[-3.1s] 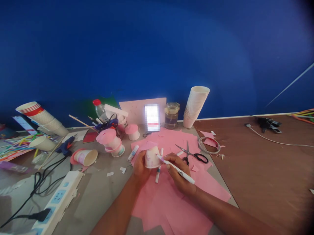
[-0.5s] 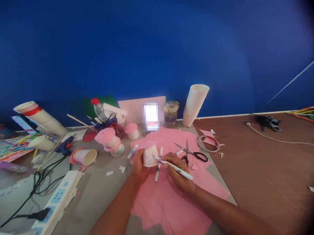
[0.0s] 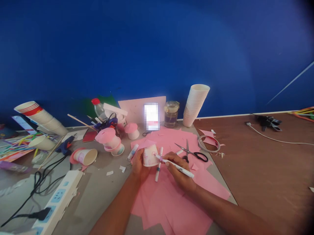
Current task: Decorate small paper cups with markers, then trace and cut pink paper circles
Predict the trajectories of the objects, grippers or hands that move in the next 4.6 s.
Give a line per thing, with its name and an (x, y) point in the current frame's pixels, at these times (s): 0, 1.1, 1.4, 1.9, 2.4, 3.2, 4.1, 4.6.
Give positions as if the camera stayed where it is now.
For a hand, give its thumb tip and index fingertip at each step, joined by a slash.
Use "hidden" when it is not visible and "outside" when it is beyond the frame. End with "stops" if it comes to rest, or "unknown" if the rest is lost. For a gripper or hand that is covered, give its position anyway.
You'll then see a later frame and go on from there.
right hand: (166, 162)/(162, 161) (167, 163)/(165, 158) (167, 165)/(163, 161) (166, 166)/(162, 162) (165, 167)/(162, 162) (166, 164)/(162, 161) (166, 163)/(165, 152) (165, 159)/(166, 148)

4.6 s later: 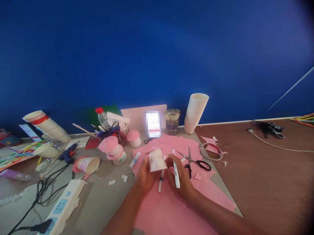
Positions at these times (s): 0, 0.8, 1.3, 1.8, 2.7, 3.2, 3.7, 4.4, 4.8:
small decorated white paper cup: (157, 161) (167, 156) (163, 159) (163, 160) (161, 162) (153, 157) (155, 158) (157, 160) (157, 160)
white marker with pink tip: (176, 170) (182, 163) (177, 166) (180, 166) (177, 166) (179, 179) (178, 180) (179, 177) (182, 173)
left hand: (147, 155)/(159, 155) (157, 161)/(157, 150) (158, 163)/(158, 155) (156, 160)/(157, 153) (160, 165)/(164, 159) (152, 158)/(157, 156) (154, 158)/(158, 156) (156, 160)/(159, 156) (157, 160)/(160, 158)
right hand: (168, 168)/(168, 157) (170, 159)/(169, 154) (168, 164)/(166, 157) (173, 165)/(172, 157) (171, 166)/(169, 157) (172, 178)/(169, 165) (174, 176)/(168, 167) (171, 172)/(168, 168) (173, 170)/(169, 168)

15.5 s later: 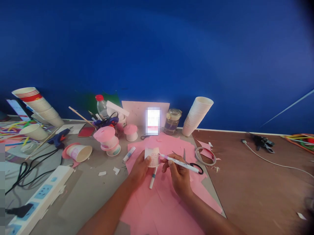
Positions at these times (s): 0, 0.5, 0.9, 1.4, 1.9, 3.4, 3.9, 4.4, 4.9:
white marker with pink tip: (179, 163) (179, 162) (179, 162) (179, 162) (179, 162) (180, 160) (176, 167) (167, 165) (167, 165)
right hand: (170, 160)/(169, 158) (171, 159)/(169, 157) (171, 158)/(169, 157) (170, 159)/(169, 158) (170, 159)/(169, 158) (173, 157)/(171, 156) (169, 160)/(167, 154) (163, 165)/(164, 152) (162, 164)/(164, 152)

